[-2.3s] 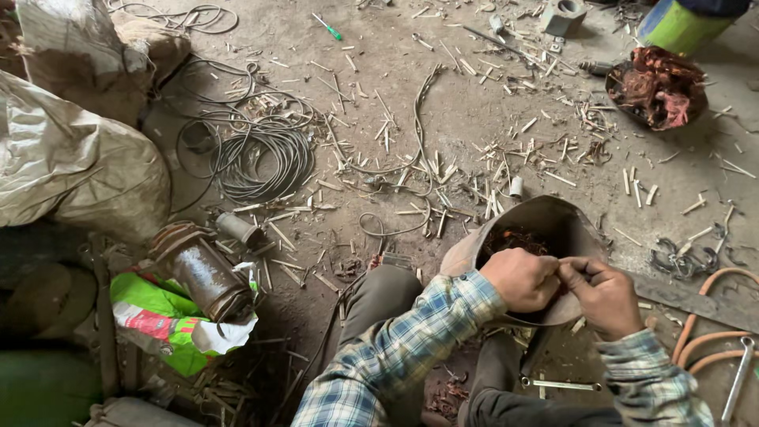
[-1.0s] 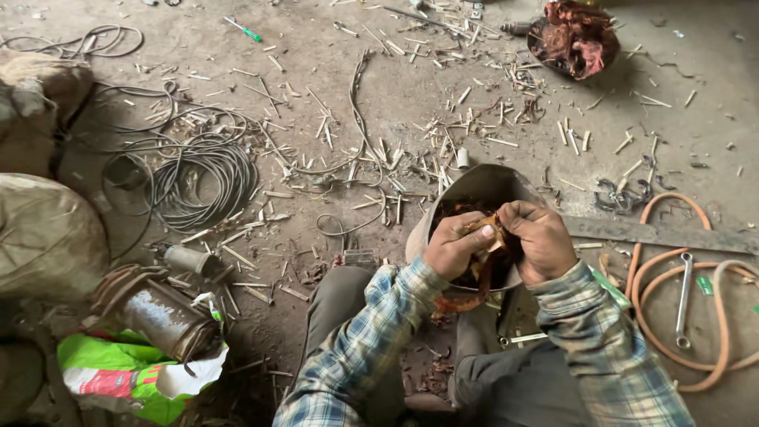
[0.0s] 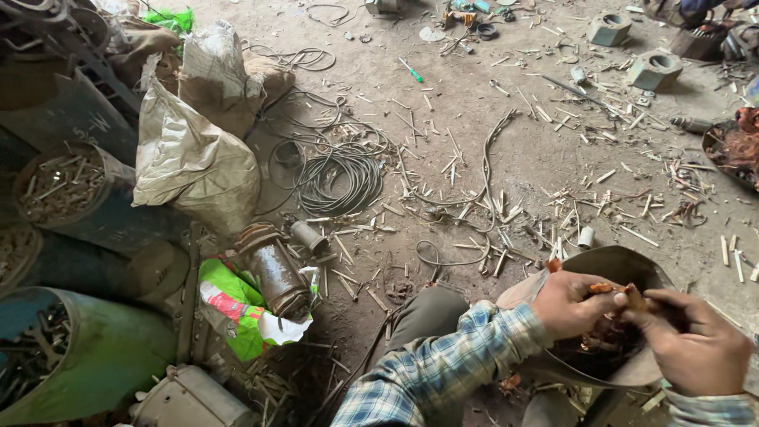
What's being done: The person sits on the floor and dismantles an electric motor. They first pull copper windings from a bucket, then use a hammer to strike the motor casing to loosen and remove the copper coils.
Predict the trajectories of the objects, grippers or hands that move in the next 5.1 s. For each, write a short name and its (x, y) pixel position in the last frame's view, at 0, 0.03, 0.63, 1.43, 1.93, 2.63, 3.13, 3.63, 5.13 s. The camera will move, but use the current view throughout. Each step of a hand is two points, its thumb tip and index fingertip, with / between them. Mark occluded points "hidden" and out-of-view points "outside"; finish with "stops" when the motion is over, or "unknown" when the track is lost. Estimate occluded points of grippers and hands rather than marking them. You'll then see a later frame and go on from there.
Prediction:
copper coil ring: (512, 382) (512, 381) (562, 368) (597, 408) outside (554, 375) (534, 290) (503, 311) (423, 395)
small copper wire bundle with insulation: (629, 297) (628, 296) (618, 274) (637, 296) (725, 339) (642, 288) (650, 239) (642, 228) (602, 273)
left hand: (620, 301)/(621, 302) (620, 301)/(621, 301) (611, 271)/(620, 271) (615, 314)/(632, 314) outside (547, 300)/(563, 297) (522, 194)/(529, 189) (521, 235)/(490, 221) (470, 398)/(500, 346)
right hand: (636, 311)/(652, 299) (638, 309)/(654, 299) (642, 271)/(640, 264) (660, 267)/(652, 261) outside/(758, 305) (671, 256)/(665, 242) (686, 202)/(676, 190) (674, 183)/(666, 170) (630, 225)/(622, 216)

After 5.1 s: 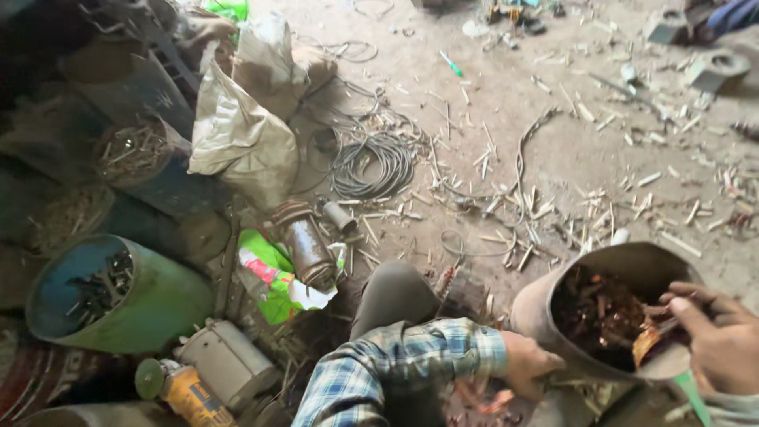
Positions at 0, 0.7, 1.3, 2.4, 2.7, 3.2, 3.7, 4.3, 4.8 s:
copper coil ring: (480, 397) (496, 381) stops
small copper wire bundle with insulation: (652, 330) (738, 255) outside (741, 217) outside outside (705, 207) (702, 245) (734, 221)
left hand: (543, 405)/(566, 371) (737, 259)/(737, 241) (706, 211)/(710, 192) (732, 205)/(734, 205) (672, 197)/(675, 203) (672, 318)/(667, 294) (695, 222)/(702, 195) (718, 248)/(716, 233) (737, 227)/(736, 221)
right hand: (679, 298)/(673, 290) (758, 235)/(757, 227) outside (748, 229)/(746, 219) outside outside (715, 200)/(697, 183) (715, 239)/(712, 228) (737, 230)/(735, 214)

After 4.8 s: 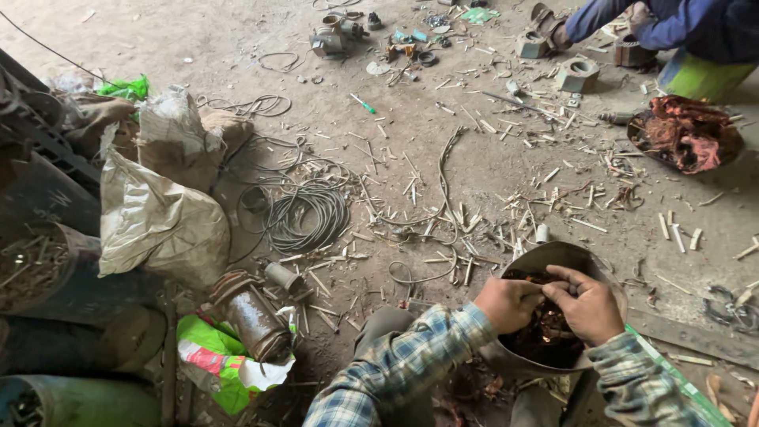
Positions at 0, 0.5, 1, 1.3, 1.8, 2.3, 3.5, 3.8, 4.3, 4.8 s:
small copper wire bundle with insulation: (543, 287) (563, 307) (528, 282) (511, 278) (524, 289) (547, 303) (551, 301) (549, 301) (529, 303) (522, 301)
left hand: (540, 299)/(541, 291) (557, 314)/(557, 305) (517, 264)/(509, 229) (498, 254)/(485, 227) (448, 228)/(442, 216) (514, 359)/(517, 341) (523, 292)/(532, 281) (531, 300)/(534, 281) (518, 283)/(525, 286) (515, 280)/(519, 290)
right hand: (549, 289)/(548, 276) (572, 302)/(571, 294) (540, 289)/(539, 278) (520, 287)/(519, 279) (536, 302)/(533, 299) (559, 319)/(558, 314) (565, 315)/(563, 305) (558, 310)/(557, 298) (535, 316)/(535, 302) (523, 313)/(523, 302)

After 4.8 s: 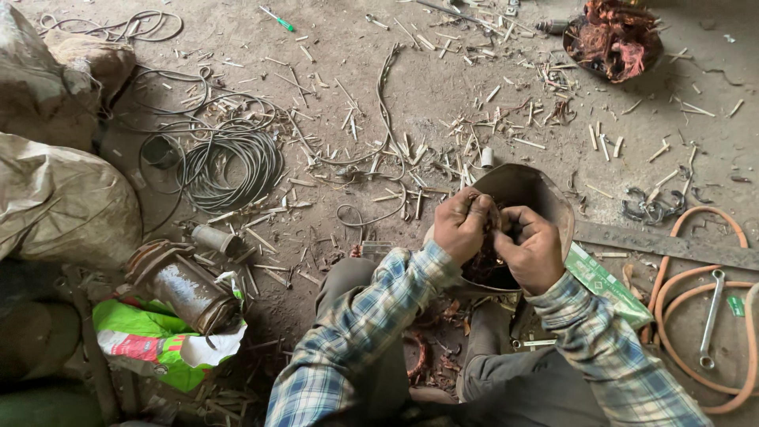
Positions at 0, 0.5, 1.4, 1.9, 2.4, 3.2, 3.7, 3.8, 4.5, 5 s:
small copper wire bundle with insulation: (493, 221) (494, 220) (485, 235) (465, 236) (464, 241) (471, 261) (465, 264) (462, 263) (450, 263) (490, 233)
left hand: (485, 198)/(489, 209) (488, 198)/(491, 206) (478, 235)/(478, 235) (462, 233)/(454, 239) (462, 242)/(449, 251) (461, 269)/(460, 257) (464, 278)/(463, 278) (463, 275)/(461, 275) (450, 260)/(449, 257) (490, 249)/(488, 243)
right hand: (495, 234)/(494, 221) (501, 226)/(497, 222) (492, 237)/(496, 234) (471, 241)/(472, 240) (473, 236)/(475, 236) (482, 263)/(479, 247) (469, 265)/(466, 245) (465, 262)/(463, 242) (733, 257)/(729, 257) (586, 285)/(589, 285)

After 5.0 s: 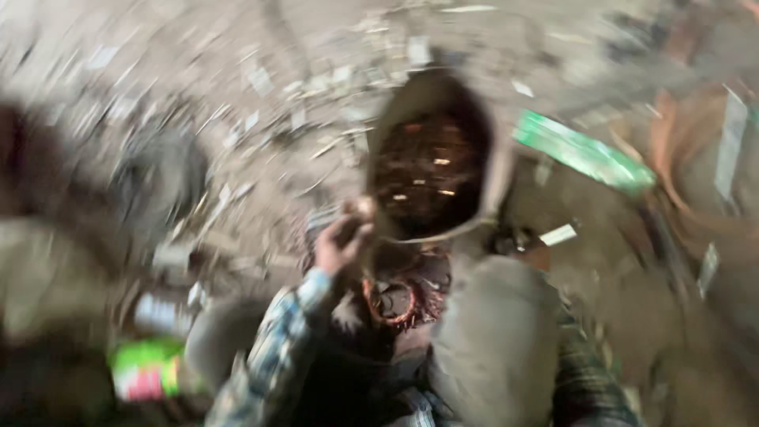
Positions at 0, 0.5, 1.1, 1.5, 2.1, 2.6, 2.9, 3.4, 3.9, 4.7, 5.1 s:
small copper wire bundle with insulation: (365, 208) (376, 171) (349, 251) (366, 244) (367, 242) (366, 254) (367, 247) hidden hidden (366, 321) (364, 276)
hammer: hidden hidden (631, 349) (398, 288) (359, 254) (362, 262) (375, 262) (472, 250) hidden hidden hidden
left hand: (369, 229)/(367, 221) (376, 190)/(378, 189) (352, 270)/(353, 259) (362, 261)/(365, 254) (364, 256)/(365, 251) (363, 264)/(363, 259) (365, 263)/(365, 255) (359, 288)/(362, 277) (366, 325)/(367, 316) (354, 333)/(356, 315) (360, 274)/(363, 266)
right hand: (531, 211)/(537, 207) (527, 155)/(535, 157) (670, 331)/(667, 314) (402, 330)/(413, 302) (389, 291)/(371, 266) (392, 298)/(377, 273) (396, 293)/(388, 270) (453, 277)/(466, 259) (471, 261)/(478, 244) (371, 316)/(366, 308) (363, 289)/(366, 277)

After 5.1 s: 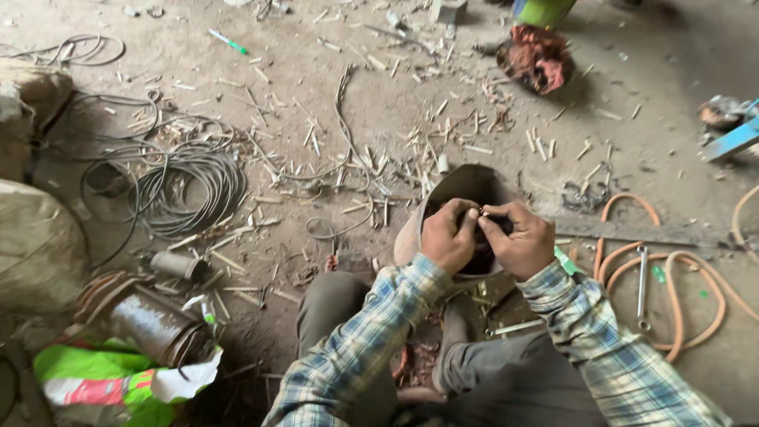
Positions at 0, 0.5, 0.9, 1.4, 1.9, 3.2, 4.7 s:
small copper wire bundle with insulation: (482, 212) (514, 185) (506, 174) (498, 173) (489, 163) (456, 159) hidden
left hand: (473, 215)/(473, 212) (459, 160)/(462, 162) (497, 174)/(498, 155) (491, 169)/(492, 160) (473, 158)/(473, 160) (446, 138)/(453, 145) (426, 143)/(435, 128)
right hand: (484, 218)/(491, 207) (525, 177)/(525, 169) (510, 181)/(511, 169) (499, 183)/(503, 174) (492, 162)/(500, 153) (466, 158)/(463, 151) (518, 187)/(519, 170)

